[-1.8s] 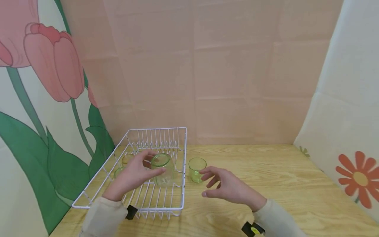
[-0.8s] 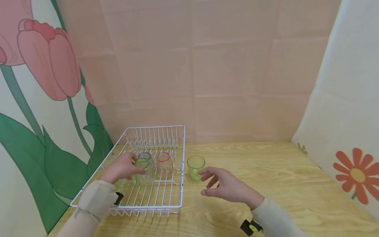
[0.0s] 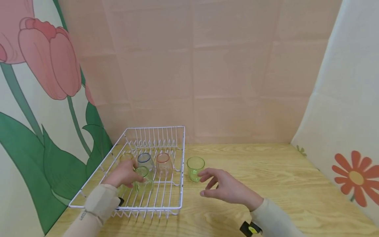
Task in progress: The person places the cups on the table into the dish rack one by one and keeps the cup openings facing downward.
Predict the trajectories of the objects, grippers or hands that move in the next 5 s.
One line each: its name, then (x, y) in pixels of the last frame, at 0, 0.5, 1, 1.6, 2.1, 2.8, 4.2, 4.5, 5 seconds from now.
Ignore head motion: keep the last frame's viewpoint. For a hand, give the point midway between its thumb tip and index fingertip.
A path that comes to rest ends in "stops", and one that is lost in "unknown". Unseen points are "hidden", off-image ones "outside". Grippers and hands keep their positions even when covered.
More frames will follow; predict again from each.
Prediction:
left hand: (150, 176) (150, 175) (149, 165) (180, 180) (192, 182) (195, 172) (199, 160) (202, 164) (203, 165)
right hand: (208, 184) (208, 185) (215, 173) (216, 164) (215, 166) (219, 162) (214, 158) (217, 156) (216, 160)

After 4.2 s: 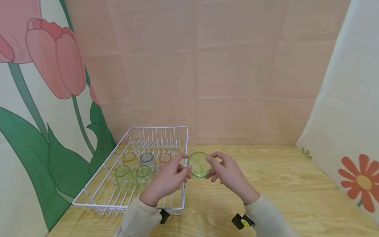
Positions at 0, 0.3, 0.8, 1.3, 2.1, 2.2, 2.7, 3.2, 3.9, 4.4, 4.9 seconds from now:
green glass cup: (200, 165) (202, 168) (202, 171) (199, 170) (199, 170) (199, 170) (198, 170) (198, 171) stops
left hand: (202, 161) (204, 165) (206, 166) (202, 162) (203, 166) (204, 167) (202, 162) (203, 164) (204, 167) stops
right hand: (216, 159) (220, 157) (218, 161) (217, 165) (215, 166) (214, 167) (212, 168) (211, 170) (210, 171) (209, 174) (209, 174)

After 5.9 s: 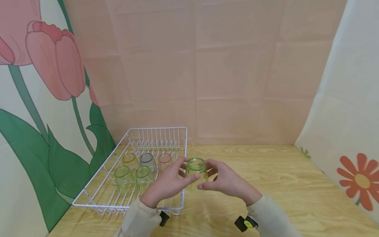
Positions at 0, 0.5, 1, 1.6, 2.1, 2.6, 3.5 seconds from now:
green glass cup: (197, 174) (197, 174) (195, 175) (180, 165) (164, 165) (165, 175) (163, 178)
left hand: (206, 168) (208, 169) (207, 170) (189, 160) (173, 159) (175, 172) (172, 173)

